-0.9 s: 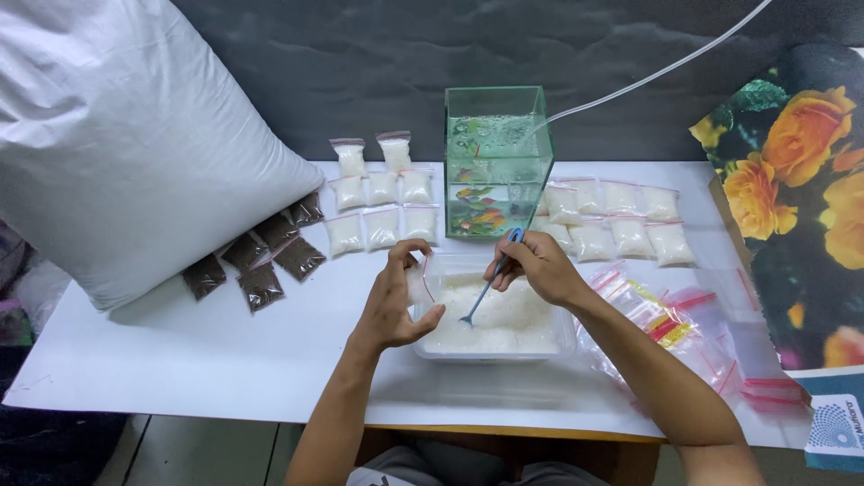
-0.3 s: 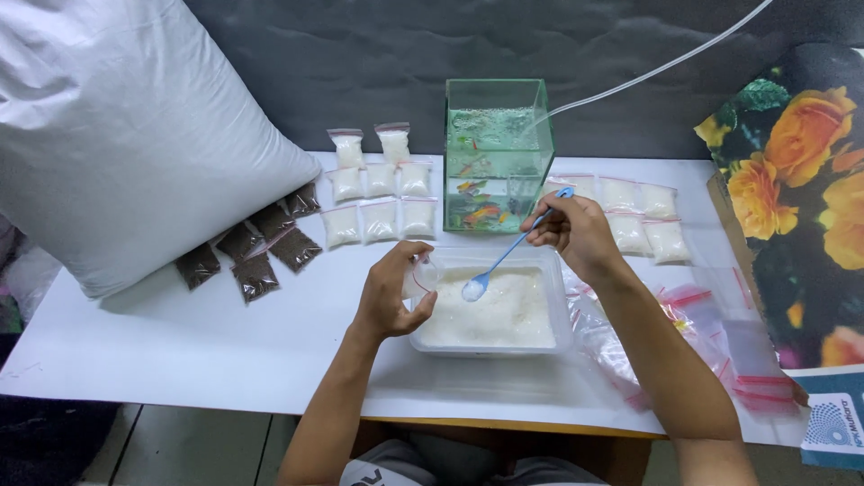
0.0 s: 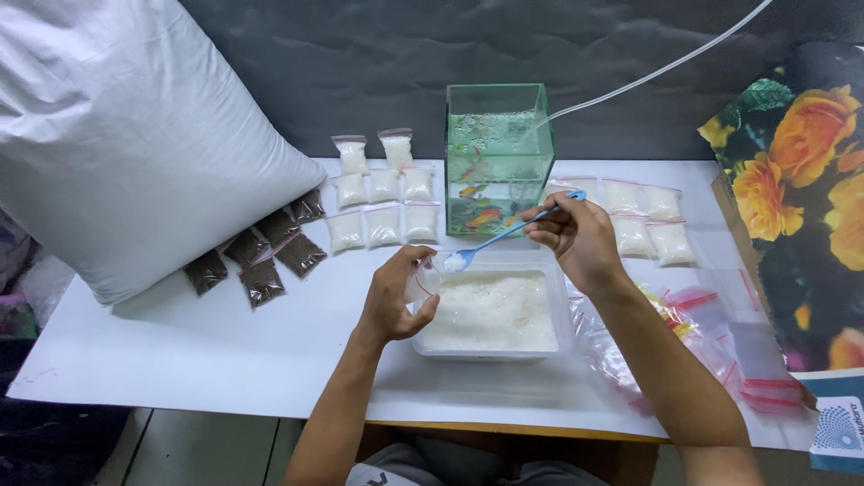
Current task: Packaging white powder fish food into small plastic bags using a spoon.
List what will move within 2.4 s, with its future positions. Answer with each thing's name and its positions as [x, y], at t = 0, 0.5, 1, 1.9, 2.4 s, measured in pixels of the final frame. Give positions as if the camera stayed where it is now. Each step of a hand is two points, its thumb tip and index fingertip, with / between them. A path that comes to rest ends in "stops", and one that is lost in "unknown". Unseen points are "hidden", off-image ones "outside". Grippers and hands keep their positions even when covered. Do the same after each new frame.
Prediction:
blue long-handled plastic spoon: [513, 229] [537, 221] [479, 285] [509, 250] [494, 244]
left hand: [437, 297]/[434, 251] [436, 292]/[429, 248] [432, 287]/[424, 248] [433, 289]/[418, 232] [438, 293]/[420, 238]
right hand: [560, 196]/[545, 208] [598, 189]/[572, 206] [489, 253]/[480, 273] [542, 201]/[533, 217] [536, 218]/[519, 234]

